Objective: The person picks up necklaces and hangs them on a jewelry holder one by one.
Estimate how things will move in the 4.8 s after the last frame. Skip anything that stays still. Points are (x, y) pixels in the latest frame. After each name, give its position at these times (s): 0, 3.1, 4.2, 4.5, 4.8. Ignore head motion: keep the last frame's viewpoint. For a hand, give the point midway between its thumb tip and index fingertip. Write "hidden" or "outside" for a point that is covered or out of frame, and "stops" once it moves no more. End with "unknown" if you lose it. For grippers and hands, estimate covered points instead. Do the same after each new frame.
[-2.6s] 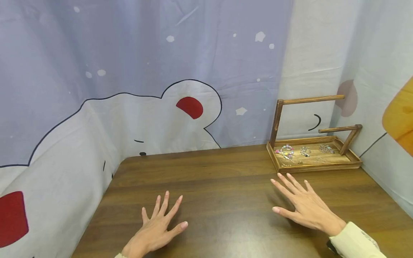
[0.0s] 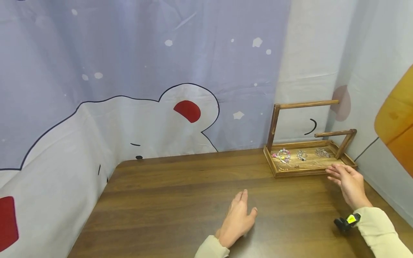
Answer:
wooden jewelry holder with tray: (309, 150) (284, 174) (253, 183) stops
left hand: (247, 197) (242, 189) (209, 201) stops

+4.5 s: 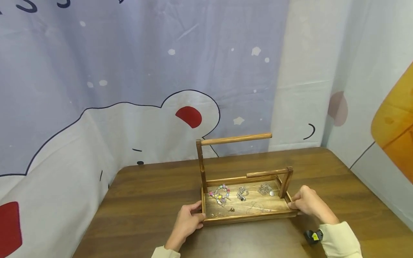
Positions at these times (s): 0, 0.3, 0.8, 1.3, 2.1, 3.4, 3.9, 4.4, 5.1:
right hand: (286, 204) (287, 205) (288, 203) (288, 203) (287, 202) (260, 195) (261, 198) (264, 204) (264, 197)

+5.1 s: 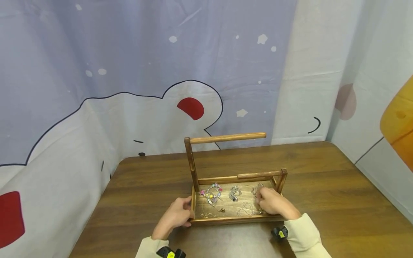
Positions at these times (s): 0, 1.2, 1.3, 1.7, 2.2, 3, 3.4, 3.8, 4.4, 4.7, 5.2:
silver chain necklace with round pendant: (257, 191) (257, 193) (257, 193) (259, 193) (259, 192) (253, 189) (247, 190) (242, 189) (235, 182) (234, 179) (237, 176)
right hand: (256, 199) (255, 193) (255, 191) (256, 184) (258, 179) (250, 175) (244, 171) (239, 165) (233, 157) (232, 154) (236, 149)

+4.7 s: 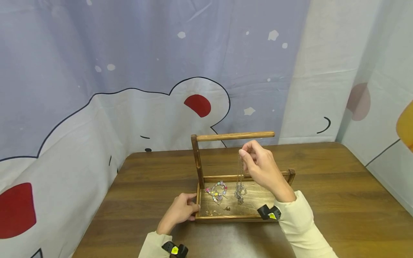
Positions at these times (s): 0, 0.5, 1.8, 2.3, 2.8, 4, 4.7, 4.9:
silver chain necklace with round pendant: (241, 179) (243, 175) (261, 170) (268, 166) (274, 162) (270, 159) (258, 161) (252, 162)
right hand: (238, 153) (243, 148) (262, 141) (270, 136) (275, 130) (267, 126) (254, 128) (250, 128)

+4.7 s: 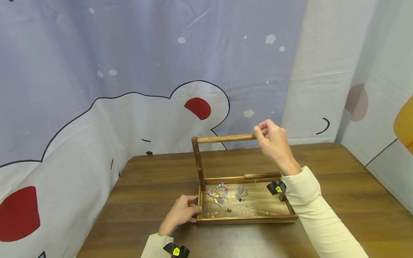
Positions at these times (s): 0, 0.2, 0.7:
silver chain necklace with round pendant: (257, 162) (252, 163) (244, 165)
right hand: (253, 129) (249, 130) (241, 132)

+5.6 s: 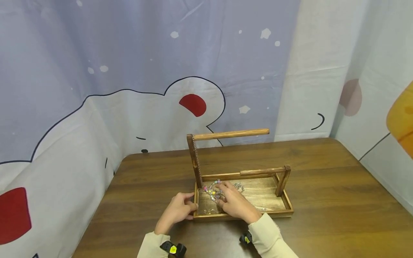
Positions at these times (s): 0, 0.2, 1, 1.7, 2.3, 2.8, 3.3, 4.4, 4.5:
colorful beaded bracelet: (215, 190) (215, 190) (218, 195) (218, 195) (214, 193) (213, 193) (216, 188) (218, 172) (218, 170)
right hand: (214, 192) (215, 193) (220, 201) (221, 192) (217, 188) (216, 185) (218, 181) (218, 162) (218, 160)

